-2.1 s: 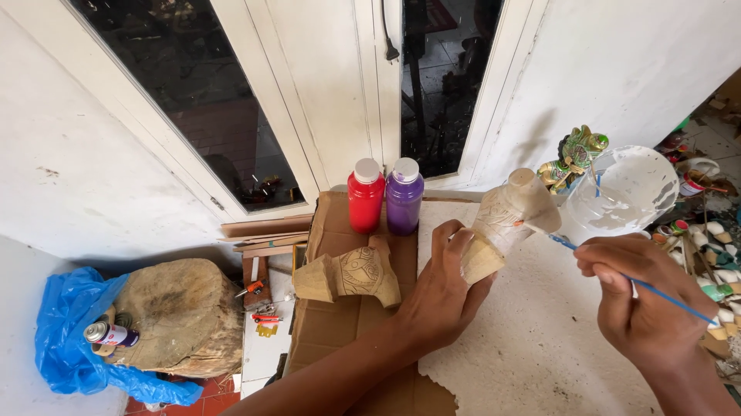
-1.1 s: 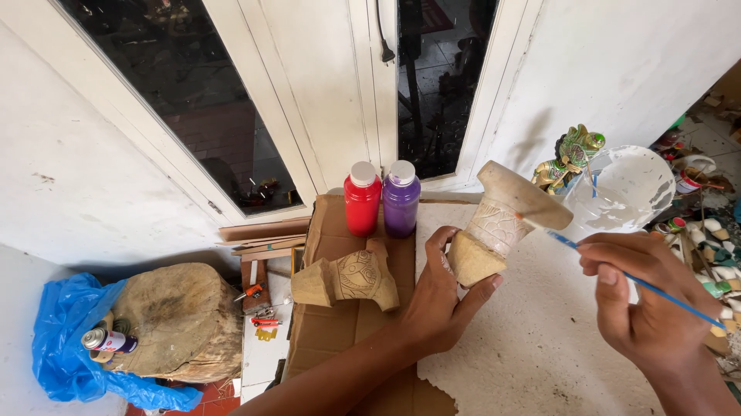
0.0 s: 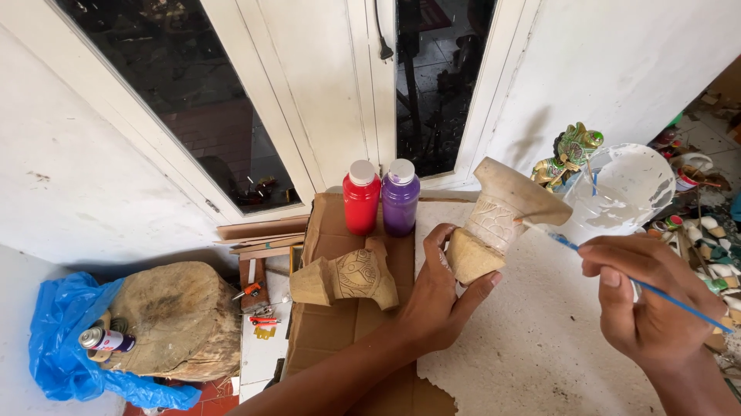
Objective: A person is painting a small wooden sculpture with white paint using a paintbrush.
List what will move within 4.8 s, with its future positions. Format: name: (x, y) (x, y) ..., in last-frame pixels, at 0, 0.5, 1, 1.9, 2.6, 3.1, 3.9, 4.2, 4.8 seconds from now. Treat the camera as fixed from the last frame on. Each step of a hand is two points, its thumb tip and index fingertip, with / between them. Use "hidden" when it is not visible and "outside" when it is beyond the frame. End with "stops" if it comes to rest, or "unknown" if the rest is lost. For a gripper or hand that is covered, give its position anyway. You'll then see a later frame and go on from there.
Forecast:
thin blue paintbrush: (623, 274) (615, 276) (621, 281) (603, 285) (602, 279) (607, 273) (605, 285) (611, 290) (587, 282)
right hand: (610, 270)/(587, 254) (602, 273)/(582, 252) (606, 272)/(586, 259) (587, 277)/(568, 263) (591, 276)/(572, 255) (590, 272)/(572, 249) (588, 283)/(565, 266) (590, 286)/(571, 270) (575, 283)/(553, 266)

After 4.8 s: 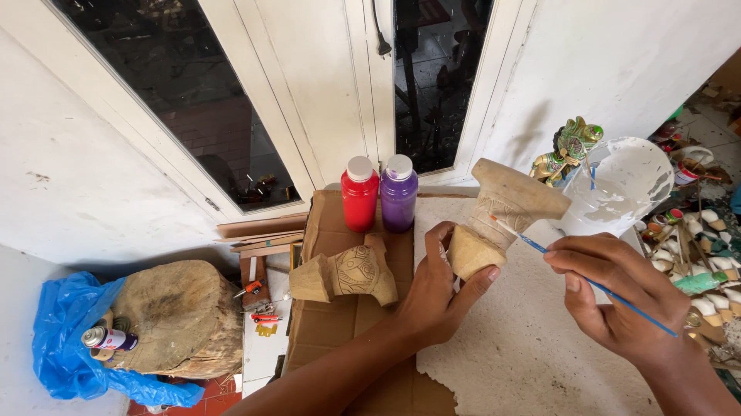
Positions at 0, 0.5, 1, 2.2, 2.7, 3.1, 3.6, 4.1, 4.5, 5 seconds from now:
thin blue paintbrush: (585, 276) (577, 272) (580, 271) (596, 273) (594, 272) (588, 269) (583, 265) (589, 265) (597, 265) (605, 259)
left hand: (490, 272)/(459, 230) (493, 276)/(459, 228) (491, 274)/(460, 228) (485, 264)/(454, 227) (477, 254)/(456, 231) (464, 241)/(464, 242) (453, 231)/(482, 250) (454, 231)/(479, 248) (459, 234)/(488, 252) (485, 259)/(471, 246)
right hand: (573, 278)/(551, 261) (564, 274)/(543, 256) (569, 271)/(547, 257) (581, 267)/(560, 256) (577, 266)/(558, 255) (574, 265)/(555, 254) (570, 263)/(552, 251) (577, 263)/(562, 245) (585, 259)/(565, 246) (589, 255)/(568, 239)

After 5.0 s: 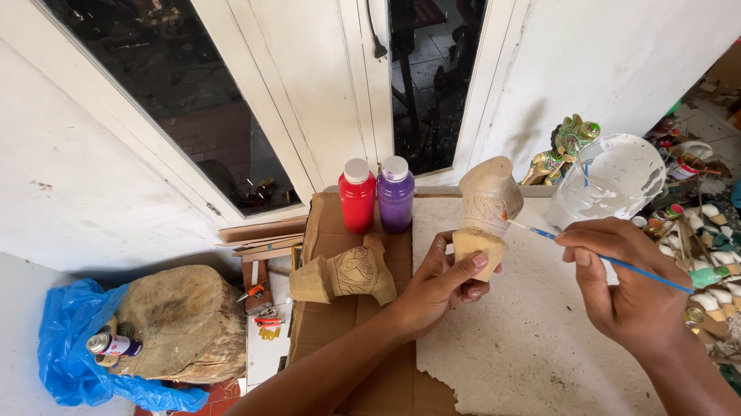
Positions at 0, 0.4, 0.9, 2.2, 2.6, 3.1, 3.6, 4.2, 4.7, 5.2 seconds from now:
thin blue paintbrush: (599, 254) (600, 253) (613, 247) (697, 202) (685, 179) (689, 175) (670, 177) (678, 261) (592, 275) (587, 271)
left hand: (482, 257)/(468, 245) (484, 262)/(468, 244) (487, 266)/(470, 242) (474, 255)/(463, 243) (461, 263)/(469, 249) (487, 269)/(488, 260) (490, 272)/(489, 241) (475, 255)/(475, 248) (473, 253)/(479, 247) (470, 251)/(480, 245)
right hand: (583, 251)/(563, 236) (586, 247)/(564, 232) (600, 240)/(579, 222) (715, 208)/(663, 225) (673, 174)/(673, 182) (670, 168)/(676, 180) (657, 171)/(665, 192) (683, 263)/(662, 241) (578, 274)/(564, 257) (579, 267)/(563, 254)

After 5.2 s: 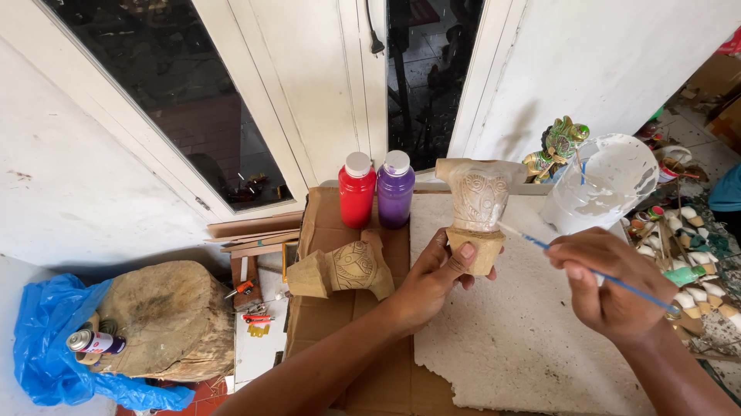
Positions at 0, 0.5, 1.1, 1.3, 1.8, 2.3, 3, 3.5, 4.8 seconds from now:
thin blue paintbrush: (586, 266) (597, 269) (614, 241) (601, 247) (611, 252) (623, 254) (632, 243) (630, 245) (635, 238)
left hand: (471, 246)/(480, 240) (465, 246)/(501, 242) (455, 238)/(498, 242) (454, 237)/(496, 242) (460, 241)/(495, 242) (473, 251)/(472, 246) (478, 255)/(467, 241) (475, 254)/(465, 236) (475, 254)/(467, 234)
right hand: (579, 261)/(562, 249) (586, 262)/(565, 247) (604, 234)/(579, 224) (595, 242)/(573, 228) (598, 244)/(577, 231) (604, 245)/(582, 232) (623, 233)/(595, 225) (626, 229)/(593, 235) (635, 227)/(606, 227)

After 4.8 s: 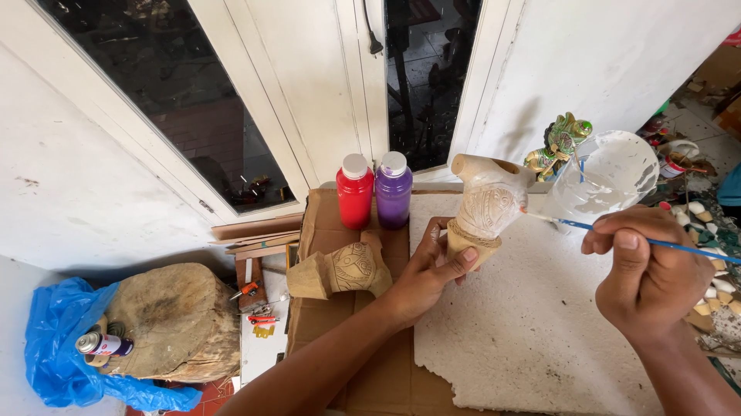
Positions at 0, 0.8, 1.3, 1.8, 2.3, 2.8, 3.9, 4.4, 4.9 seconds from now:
thin blue paintbrush: (632, 237) (622, 244) (598, 256) (596, 256) (586, 247) (580, 253) (586, 248) (595, 248) (605, 240)
right hand: (632, 226)/(604, 226) (607, 235)/(580, 229) (591, 247)/(564, 238) (584, 250)/(562, 245) (575, 246)/(553, 239) (568, 252)/(549, 246) (572, 247)/(555, 236) (581, 242)/(562, 232) (596, 234)/(573, 228)

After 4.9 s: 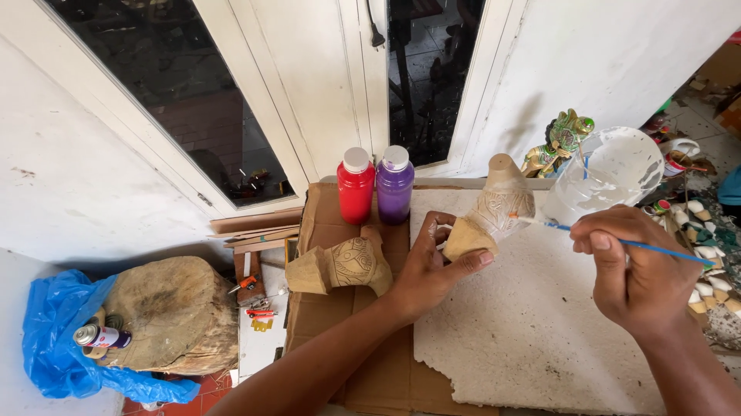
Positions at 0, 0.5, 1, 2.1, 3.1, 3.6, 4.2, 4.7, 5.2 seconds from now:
thin blue paintbrush: (613, 239) (621, 238) (620, 240) (693, 174) (701, 177) (610, 267) (611, 273) (619, 265) (619, 272)
left hand: (486, 256)/(462, 231) (484, 254)/(462, 231) (483, 253)/(462, 232) (493, 279)/(481, 222) (493, 270)/(477, 215) (486, 260)/(466, 213) (488, 262)/(467, 216) stops
right hand: (603, 233)/(579, 226) (607, 230)/(583, 230) (608, 231)/(582, 232) (672, 166)/(668, 169) (684, 164)/(672, 175) (617, 271)/(607, 256) (606, 273)/(585, 258) (612, 257)/(589, 244) (607, 264)/(584, 250)

